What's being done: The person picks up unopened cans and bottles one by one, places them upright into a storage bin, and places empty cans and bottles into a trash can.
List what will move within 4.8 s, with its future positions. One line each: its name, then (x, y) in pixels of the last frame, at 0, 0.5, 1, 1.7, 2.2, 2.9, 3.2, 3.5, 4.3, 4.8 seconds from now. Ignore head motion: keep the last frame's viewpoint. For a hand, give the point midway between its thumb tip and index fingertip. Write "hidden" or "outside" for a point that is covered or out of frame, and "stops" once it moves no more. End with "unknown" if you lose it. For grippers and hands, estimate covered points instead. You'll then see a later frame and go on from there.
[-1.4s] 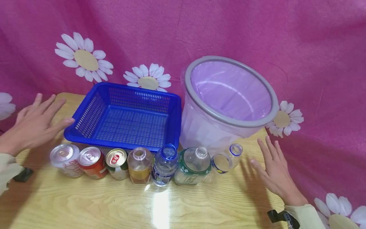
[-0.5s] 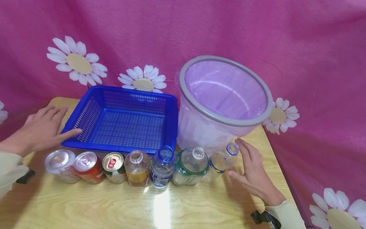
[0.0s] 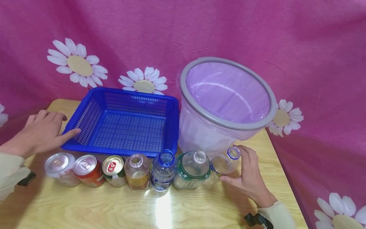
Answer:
clear plastic bottle with blue and yellow label: (222, 165) (222, 165) (223, 165) (228, 167) (238, 166) (270, 160) (278, 154) (279, 146) (292, 128) (292, 120)
right hand: (228, 159) (219, 160) (219, 161) (226, 163) (234, 162) (264, 154) (272, 148) (274, 141) (285, 125) (285, 118)

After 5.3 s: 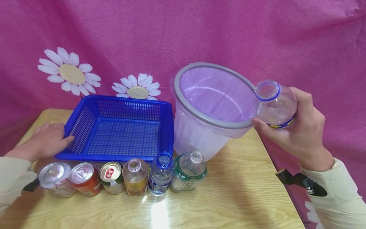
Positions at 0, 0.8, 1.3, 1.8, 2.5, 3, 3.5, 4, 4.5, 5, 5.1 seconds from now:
clear plastic bottle with blue and yellow label: (277, 107) (262, 93) (248, 85) (230, 82) (217, 83) (214, 85) (212, 85) (207, 89) (205, 91) (206, 94) (206, 94)
right hand: (269, 105) (257, 92) (242, 87) (226, 84) (216, 87) (213, 90) (212, 91) (209, 96) (208, 97) (208, 100) (208, 101)

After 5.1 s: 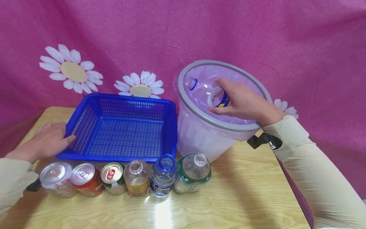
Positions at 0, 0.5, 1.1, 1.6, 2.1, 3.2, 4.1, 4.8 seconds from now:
clear plastic bottle with blue and yellow label: (211, 94) (206, 103) hidden hidden hidden hidden hidden hidden
right hand: (213, 101) (213, 103) (213, 100) (214, 100) (216, 100) (224, 110) (231, 116) (233, 132)

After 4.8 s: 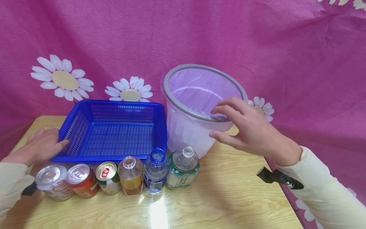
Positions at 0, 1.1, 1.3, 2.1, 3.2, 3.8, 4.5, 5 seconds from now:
right hand: (212, 123) (210, 144) (208, 146) (199, 151) (189, 154) (185, 156) (183, 159) (182, 161)

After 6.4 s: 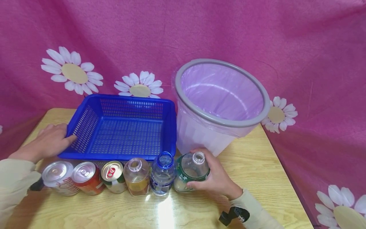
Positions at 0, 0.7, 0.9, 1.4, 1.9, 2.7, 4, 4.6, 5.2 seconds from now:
large clear plastic bottle with green label: (192, 172) (192, 172) (192, 173) (192, 172) (196, 171) (201, 170) (219, 168) (226, 168) (234, 167)
right hand: (190, 166) (190, 166) (190, 167) (190, 166) (193, 165) (199, 165) (221, 164) (227, 165) (234, 163)

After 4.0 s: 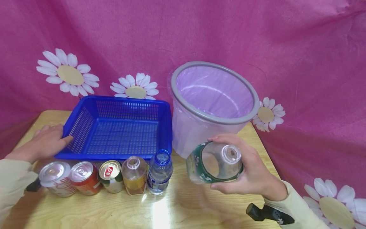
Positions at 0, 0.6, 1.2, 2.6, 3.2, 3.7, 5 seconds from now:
large clear plastic bottle with green label: (213, 163) (219, 163) (225, 160) (245, 156) (248, 149) (245, 138) (247, 121)
right hand: (214, 160) (220, 160) (225, 157) (249, 162) (251, 157) (248, 146) (252, 125)

